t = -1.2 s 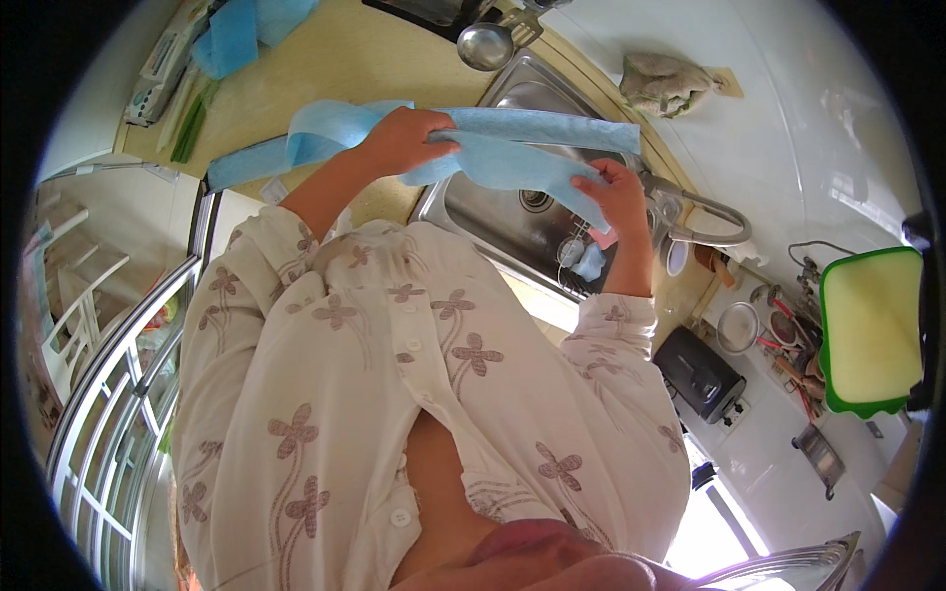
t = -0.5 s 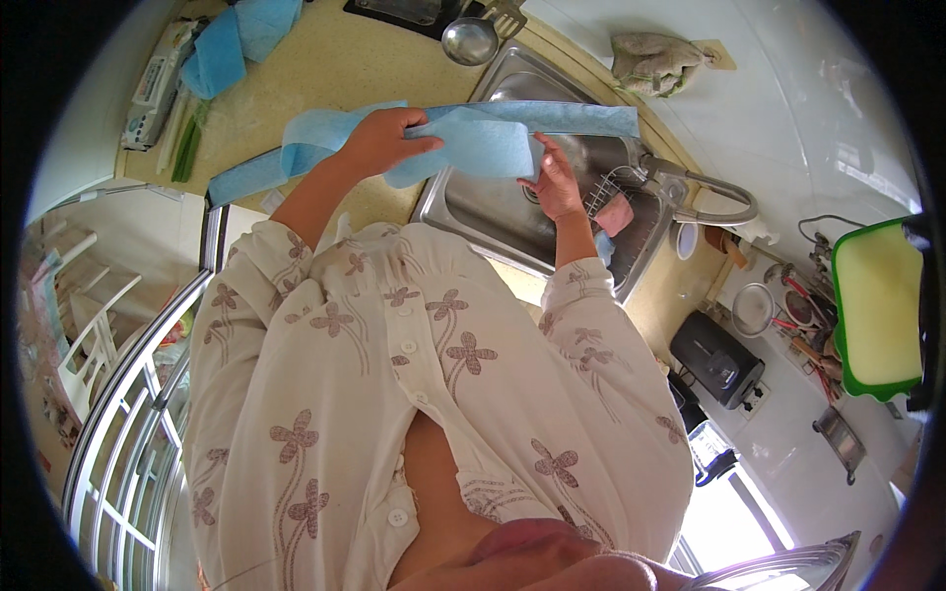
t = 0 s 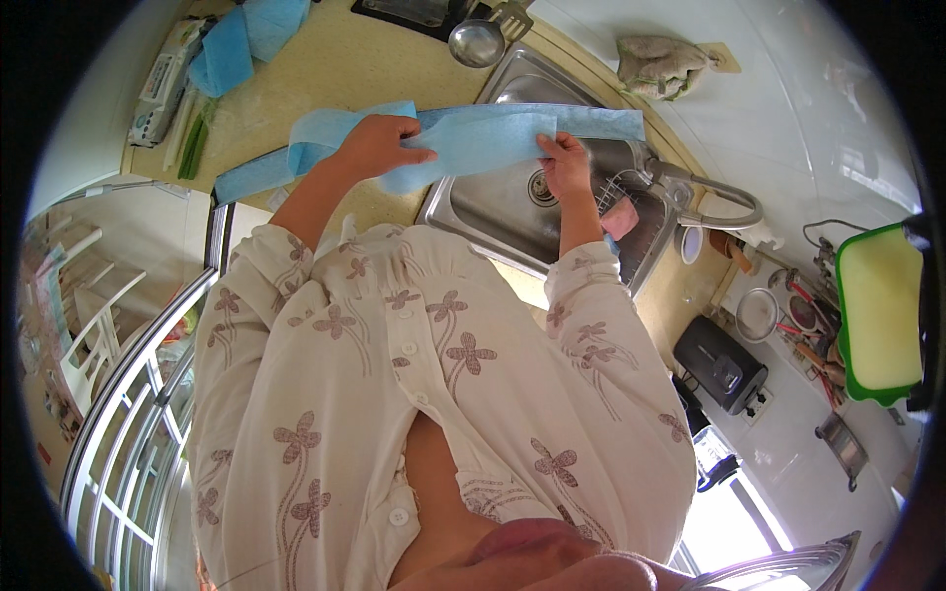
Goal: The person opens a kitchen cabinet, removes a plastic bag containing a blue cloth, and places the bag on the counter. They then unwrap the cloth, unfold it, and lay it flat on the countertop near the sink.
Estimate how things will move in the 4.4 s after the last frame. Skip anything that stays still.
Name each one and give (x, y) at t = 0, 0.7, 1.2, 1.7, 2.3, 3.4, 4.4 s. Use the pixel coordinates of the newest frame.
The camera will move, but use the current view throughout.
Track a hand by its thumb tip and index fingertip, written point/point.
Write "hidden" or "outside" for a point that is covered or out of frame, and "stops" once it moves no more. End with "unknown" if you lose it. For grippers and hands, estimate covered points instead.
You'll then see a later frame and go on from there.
long light-blue cloth strip: (436, 143) (430, 119) (427, 123) (432, 132) (432, 133) (425, 138) (422, 131)
left hand: (426, 161)/(408, 147) (364, 159)/(361, 106) (344, 160)/(356, 117) (337, 163)/(353, 124) (343, 169)/(347, 118) (341, 151)/(333, 138) (329, 142)/(329, 134)
right hand: (540, 137)/(546, 133) (630, 125)/(639, 126) (649, 129)/(654, 128) (637, 129)/(647, 132) (635, 128)/(643, 128) stops

